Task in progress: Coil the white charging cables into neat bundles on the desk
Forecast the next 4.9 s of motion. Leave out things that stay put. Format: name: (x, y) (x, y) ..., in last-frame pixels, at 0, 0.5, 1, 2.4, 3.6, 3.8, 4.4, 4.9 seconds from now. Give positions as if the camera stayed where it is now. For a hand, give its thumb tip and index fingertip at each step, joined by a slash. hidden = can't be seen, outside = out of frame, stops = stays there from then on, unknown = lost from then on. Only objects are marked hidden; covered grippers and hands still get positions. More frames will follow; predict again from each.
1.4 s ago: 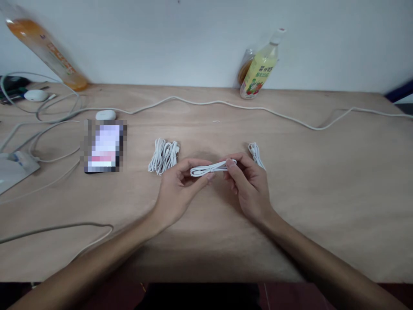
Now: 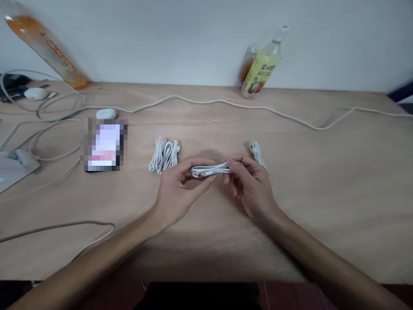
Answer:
coiled white charging cable: (213, 170) (213, 171) (211, 172) (209, 167) (218, 162) (221, 166) (208, 161) (210, 162)
left hand: (218, 178)/(216, 165) (216, 177)/(216, 168) (218, 177)/(216, 170) (215, 170)/(202, 149) (210, 164)/(212, 161) (218, 174)/(220, 172) (217, 171)/(208, 169) (215, 168)/(209, 170)
right hand: (224, 159)/(222, 167) (223, 160)/(221, 168) (222, 161)/(219, 170) (214, 168)/(214, 177) (223, 158)/(225, 161) (225, 154)/(223, 154) (208, 172)/(214, 171) (209, 172)/(216, 178)

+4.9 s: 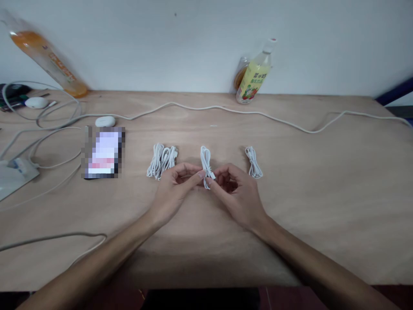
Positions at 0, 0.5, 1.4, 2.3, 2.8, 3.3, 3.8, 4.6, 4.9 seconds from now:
coiled white charging cable: (206, 167) (217, 159) (243, 161) (246, 160) stops
coiled white charging cable: (158, 161) (158, 161) (158, 161) (158, 161) (158, 161) (158, 161) (159, 157) (160, 150) (195, 162)
left hand: (211, 173)/(206, 175) (209, 172)/(208, 170) (206, 174)/(207, 171) (206, 174)/(209, 173) (205, 174)/(209, 173) (166, 163)/(165, 163) (166, 159)/(155, 156) (159, 149)/(162, 148) (195, 158)/(202, 162)
right hand: (206, 177)/(213, 182) (221, 166)/(226, 172) (246, 164)/(250, 169) (245, 164)/(251, 166) (249, 161)/(253, 159) (210, 185)/(208, 190) (191, 185)/(189, 189) (191, 180)/(190, 182) (207, 165)/(204, 165)

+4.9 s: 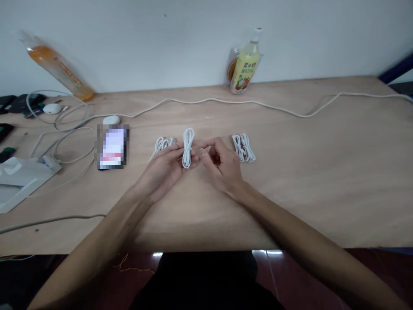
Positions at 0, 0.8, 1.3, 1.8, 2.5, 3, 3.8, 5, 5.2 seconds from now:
coiled white charging cable: (188, 148) (197, 150) (198, 151) (196, 152) (197, 153) (195, 152) (196, 156) stops
left hand: (189, 146)/(194, 148) (198, 152)/(197, 150) (199, 155)/(193, 150) (198, 153)/(194, 149) (203, 157)/(203, 150) (203, 156)/(201, 150) (204, 156)/(204, 152) (200, 152)/(202, 153) (199, 151)/(201, 152)
right hand: (200, 151)/(199, 152) (194, 160)/(200, 161) (200, 158)/(202, 161) (201, 161)/(200, 162) (202, 155)/(203, 160) (196, 157)/(201, 158) (200, 158)/(201, 160) (203, 153)/(200, 156) (204, 153)/(200, 157)

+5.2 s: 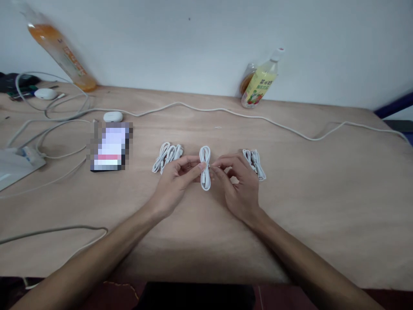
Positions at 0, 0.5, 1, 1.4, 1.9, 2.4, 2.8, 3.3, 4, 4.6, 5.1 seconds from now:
coiled white charging cable: (205, 168) (205, 168) (204, 168) (204, 168) (203, 168) (203, 165) (206, 166) (207, 167) (206, 168) (203, 178) (185, 165)
left hand: (214, 165)/(213, 164) (213, 163)/(208, 154) (210, 164)/(208, 152) (210, 163)/(209, 154) (212, 163)/(210, 154) (207, 161)/(208, 151) (212, 165)/(212, 156) (208, 167)/(214, 156) (205, 164)/(212, 156) (221, 175)/(221, 165) (208, 164)/(205, 169)
right hand: (215, 166)/(211, 169) (212, 169)/(209, 168) (211, 169)/(209, 171) (215, 167)/(208, 169) (216, 166)/(209, 169) (216, 163)/(213, 165) (207, 168)/(209, 172) (205, 172)/(209, 176) (205, 172)/(211, 177) (211, 166)/(214, 168) (214, 166)/(213, 173)

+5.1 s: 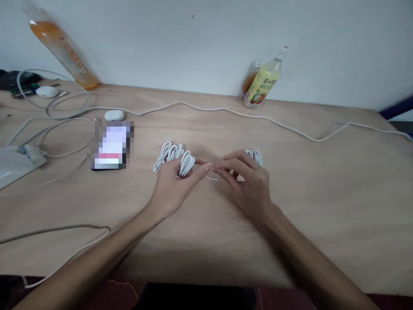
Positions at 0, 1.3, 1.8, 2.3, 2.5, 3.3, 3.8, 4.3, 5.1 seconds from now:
coiled white charging cable: (187, 165) (204, 186) (193, 175) (188, 170) stops
left hand: (210, 164)/(206, 169) (204, 178)/(208, 178) (203, 169)/(199, 181) (203, 166)/(194, 182) (203, 168)/(195, 184) (202, 170)/(198, 182) (203, 170)/(195, 184) (204, 168)/(196, 183) (204, 167)/(198, 181)
right hand: (216, 166)/(214, 173) (206, 169)/(204, 179) (207, 168)/(207, 176) (211, 169)/(209, 169) (211, 172)/(206, 171) (210, 170)/(206, 172) stops

